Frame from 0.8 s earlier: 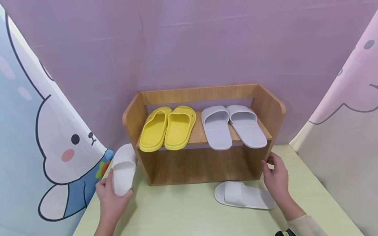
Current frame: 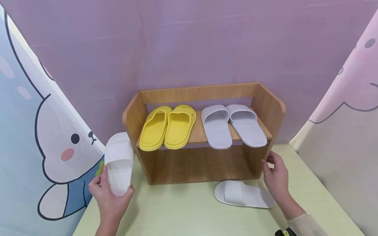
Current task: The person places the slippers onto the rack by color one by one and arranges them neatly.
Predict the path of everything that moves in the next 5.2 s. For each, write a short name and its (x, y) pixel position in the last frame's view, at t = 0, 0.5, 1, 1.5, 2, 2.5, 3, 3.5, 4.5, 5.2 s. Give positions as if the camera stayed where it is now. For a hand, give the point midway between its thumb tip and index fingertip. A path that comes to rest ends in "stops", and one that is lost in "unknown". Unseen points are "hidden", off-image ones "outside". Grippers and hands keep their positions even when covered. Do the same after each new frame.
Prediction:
white slipper: (119, 163) (114, 163) (116, 163) (129, 163) (150, 167) (167, 172) (181, 176) (185, 178) (180, 168) (188, 165)
left hand: (116, 177) (112, 180) (114, 181) (126, 180) (142, 184) (155, 187) (166, 191) (171, 191) (173, 178) (182, 173)

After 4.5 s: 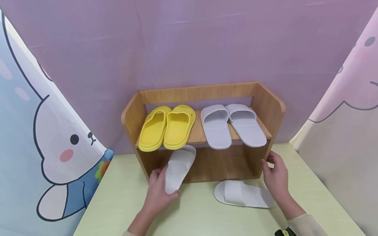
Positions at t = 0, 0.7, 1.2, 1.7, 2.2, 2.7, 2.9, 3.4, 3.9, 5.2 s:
white slipper: (180, 168) (187, 165) (187, 165) (186, 165) (186, 166) stops
left hand: (172, 178) (182, 174) (183, 174) (183, 174) (185, 176) (185, 178) (185, 178) (185, 177) (183, 179) (144, 173)

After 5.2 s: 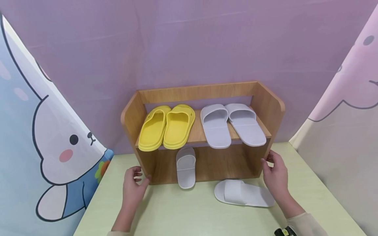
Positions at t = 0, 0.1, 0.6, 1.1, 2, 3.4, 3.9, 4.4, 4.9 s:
white slipper: (244, 193) (244, 193) (244, 193) (244, 193) (243, 193) (238, 189) (236, 176) (230, 167) (223, 165)
right hand: (264, 156) (264, 156) (264, 156) (263, 167) (253, 196) (253, 195) (250, 186) (242, 179) (234, 176)

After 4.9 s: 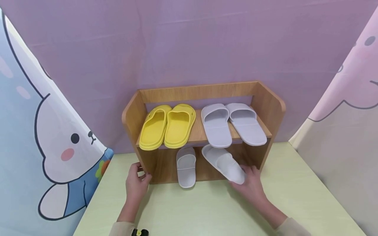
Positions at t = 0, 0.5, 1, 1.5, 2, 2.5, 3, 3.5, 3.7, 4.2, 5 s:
white slipper: (223, 164) (218, 161) (213, 161) (211, 160) (210, 161) (208, 164) (206, 165) (204, 166) stops
right hand: (234, 175) (226, 173) (221, 173) (217, 172) (217, 173) (217, 176) (211, 177) (207, 178) (207, 180) (204, 179) (204, 179)

